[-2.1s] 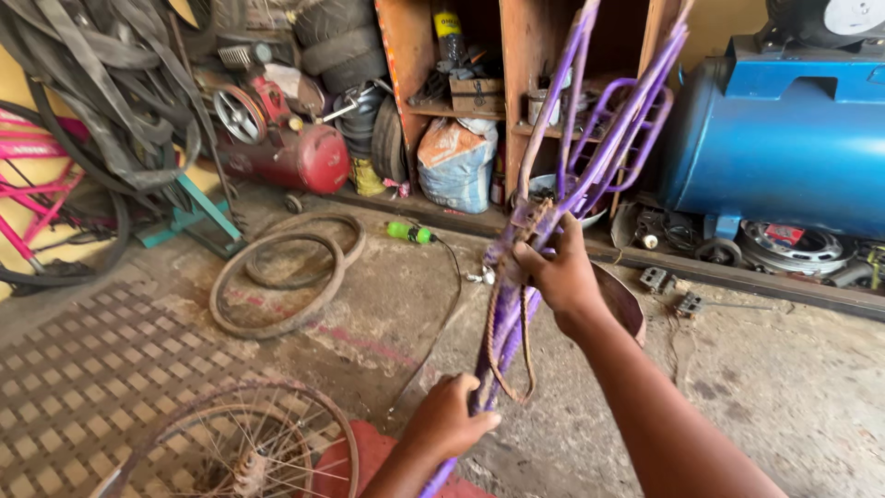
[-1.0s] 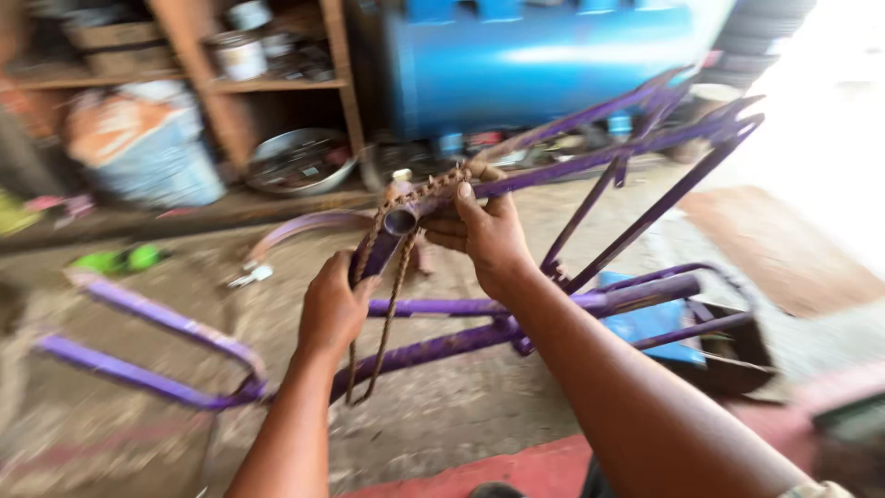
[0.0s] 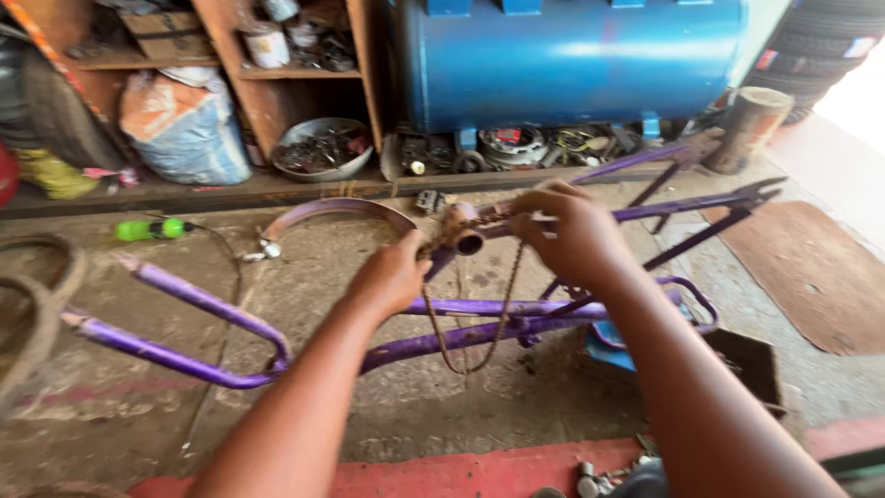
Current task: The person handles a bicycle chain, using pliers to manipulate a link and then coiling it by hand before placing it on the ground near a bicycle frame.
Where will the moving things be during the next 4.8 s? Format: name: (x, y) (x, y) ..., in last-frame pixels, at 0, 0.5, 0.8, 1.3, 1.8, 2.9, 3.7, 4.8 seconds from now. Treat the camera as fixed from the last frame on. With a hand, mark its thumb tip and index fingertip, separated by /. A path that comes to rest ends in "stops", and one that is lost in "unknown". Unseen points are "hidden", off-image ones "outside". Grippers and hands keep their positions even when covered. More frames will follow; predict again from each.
purple bicycle frame: (481, 308) (462, 297) stops
rusty bicycle chain: (498, 290) (455, 288) (474, 254) (475, 249) (460, 232) (499, 208) (453, 250) (405, 260)
left hand: (432, 261)/(423, 238) (431, 219)/(428, 212) (442, 263)/(441, 248) (385, 171)/(401, 145) (425, 250)/(427, 246) (405, 192)/(415, 177) (427, 194)/(423, 145) (376, 164)/(390, 148)
right hand: (510, 227)/(515, 207) (437, 222)/(440, 207) (513, 139)/(517, 132) (494, 191)/(497, 159) (481, 132)/(478, 123) (606, 103)/(600, 96) (465, 134)/(462, 126) (408, 174)/(408, 164)

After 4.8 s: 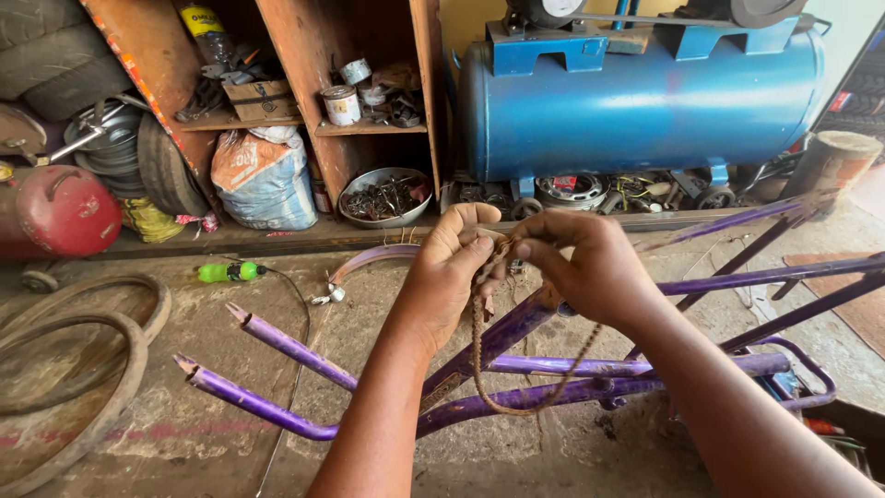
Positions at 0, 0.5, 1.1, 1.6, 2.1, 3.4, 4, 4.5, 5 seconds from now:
rusty bicycle chain: (519, 332) (595, 274) (563, 337) (600, 264) (609, 287) (601, 469) (583, 463) (583, 405) (558, 388)
left hand: (491, 237)/(502, 221) (517, 295)/(524, 289) (514, 254)/(528, 249) (529, 318)/(527, 311) (484, 266)/(501, 244) (383, 351)/(395, 367) (405, 444)/(428, 425) (371, 403)/(386, 400) (313, 357)/(338, 358)
right hand: (522, 247)/(519, 235) (689, 138)/(677, 144) (565, 239)/(555, 223) (666, 131)/(660, 125) (725, 159)/(719, 157) outside/(764, 412) (725, 347)/(709, 325) (776, 302)/(765, 310) (777, 290)/(759, 296)

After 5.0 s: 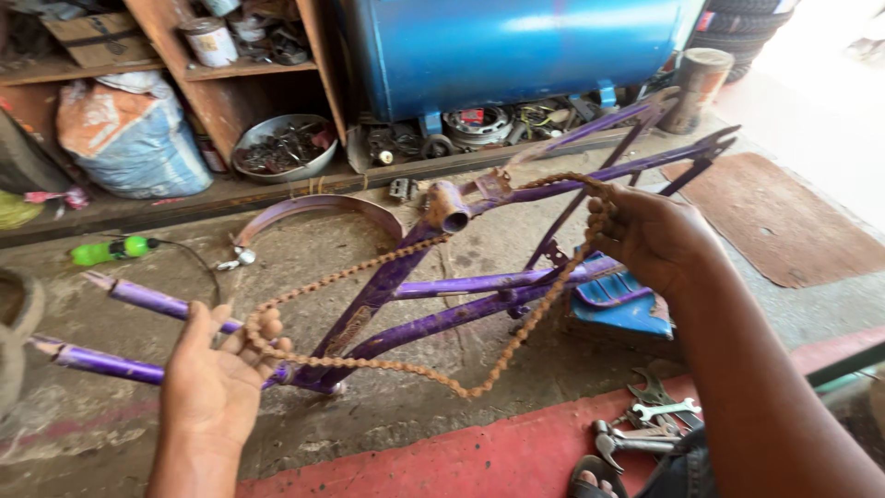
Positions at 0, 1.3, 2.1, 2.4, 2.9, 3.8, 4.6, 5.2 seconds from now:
rusty bicycle chain: (442, 297) (522, 261) (566, 219) (513, 216) (527, 267) (459, 280) (544, 251) (552, 259)
left hand: (195, 306)/(229, 307) (325, 276)/(329, 281) (365, 307)/(372, 282) (343, 306)/(346, 289) (373, 317)/(358, 298) (391, 278)/(394, 277) (542, 295)/(519, 288) (540, 289)/(528, 289)
right hand: (614, 188)/(603, 195) (738, 186)/(708, 177) (720, 121)/(733, 67) (708, 90)/(698, 58) (688, 159)/(687, 178) (707, 263)/(696, 261) outside/(731, 494) (707, 477)/(732, 482)

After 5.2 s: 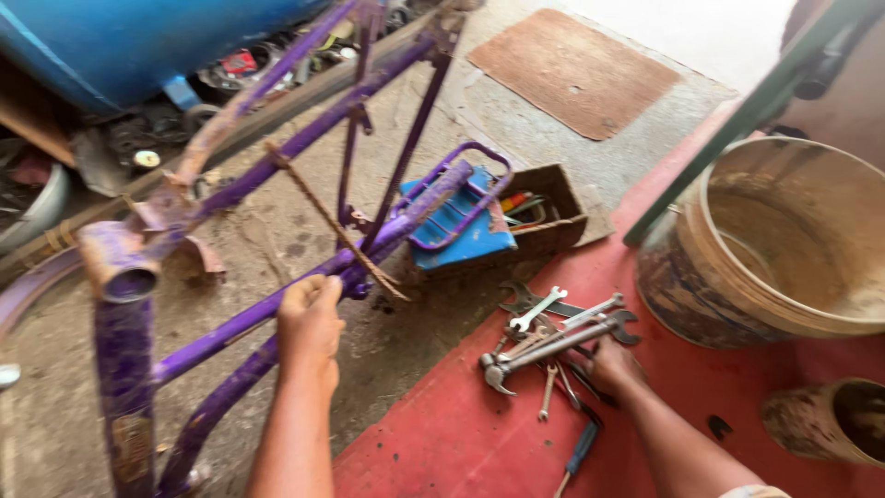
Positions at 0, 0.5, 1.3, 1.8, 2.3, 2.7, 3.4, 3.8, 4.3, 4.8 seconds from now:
rusty bicycle chain: (339, 232) (333, 230) (311, 307) (135, 263) (319, 227) (320, 245) (198, 307) (185, 350) (197, 336) (179, 378)
dark-handled pliers: (581, 356) (642, 347) (384, 262) outside outside outside (401, 49) (412, 59) (427, 78) (263, 182)
left hand: (337, 275)/(330, 276) (370, 272)/(346, 251) (273, 290)/(287, 278) (114, 374)/(151, 369) (272, 297)/(300, 295) (233, 327)/(256, 320) outside outside outside outside
right hand: (578, 355)/(599, 347) (649, 352)/(666, 365) (343, 327)/(325, 305) outside outside outside (348, 110)/(339, 100) (352, 115)/(343, 99) (367, 107)/(358, 98) (339, 117)/(353, 108)

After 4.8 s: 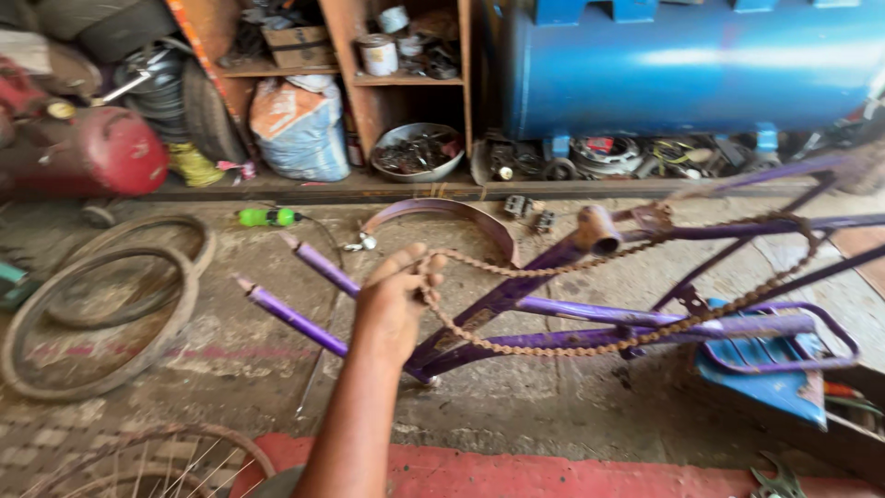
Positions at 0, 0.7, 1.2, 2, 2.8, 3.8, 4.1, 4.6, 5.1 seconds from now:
rusty bicycle chain: (608, 297) (518, 309) (520, 308) (523, 310) (512, 313) (512, 312) (522, 319) (536, 318) (544, 301)
dark-handled pliers: (732, 221) (498, 231) (459, 207) (458, 208) (445, 222) (436, 225) (434, 240) (461, 235) (616, 197)
left hand: (419, 273)/(426, 246) (402, 284)/(404, 252) (420, 268)/(433, 274) (424, 250)/(433, 257) (425, 254)/(435, 259) (426, 254)/(438, 264) (439, 267)/(449, 270) (444, 262)/(454, 267) (437, 253)/(448, 263)
right hand: (788, 208)/(793, 207) (514, 274)/(524, 250) (534, 195)/(478, 187) (528, 199)/(485, 173) (513, 216)/(496, 196) (498, 209)/(501, 194) (509, 214)/(495, 196) (541, 211)/(518, 199) (627, 229)/(639, 210)

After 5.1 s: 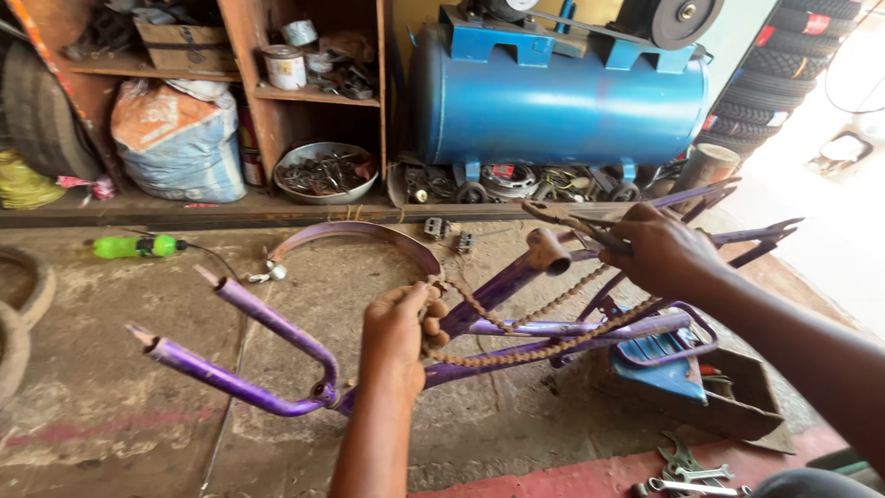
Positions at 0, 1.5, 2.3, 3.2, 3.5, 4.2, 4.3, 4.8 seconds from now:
rusty bicycle chain: (539, 332) (582, 308) (581, 310) (596, 305) (596, 307) (593, 306) stops
dark-handled pliers: (588, 228) (609, 246) stops
left hand: (422, 289)/(434, 299) (447, 292)/(444, 274) (468, 287)/(466, 255) (472, 272)/(466, 252) (473, 273)/(473, 257) (478, 280)/(470, 249) (476, 278)/(470, 246) (478, 277)/(473, 242)
right hand: (599, 258)/(604, 240) (469, 287)/(464, 273) (487, 282)/(485, 274) (493, 282)/(496, 270) (490, 277)/(492, 269) (487, 271)/(483, 274) stops

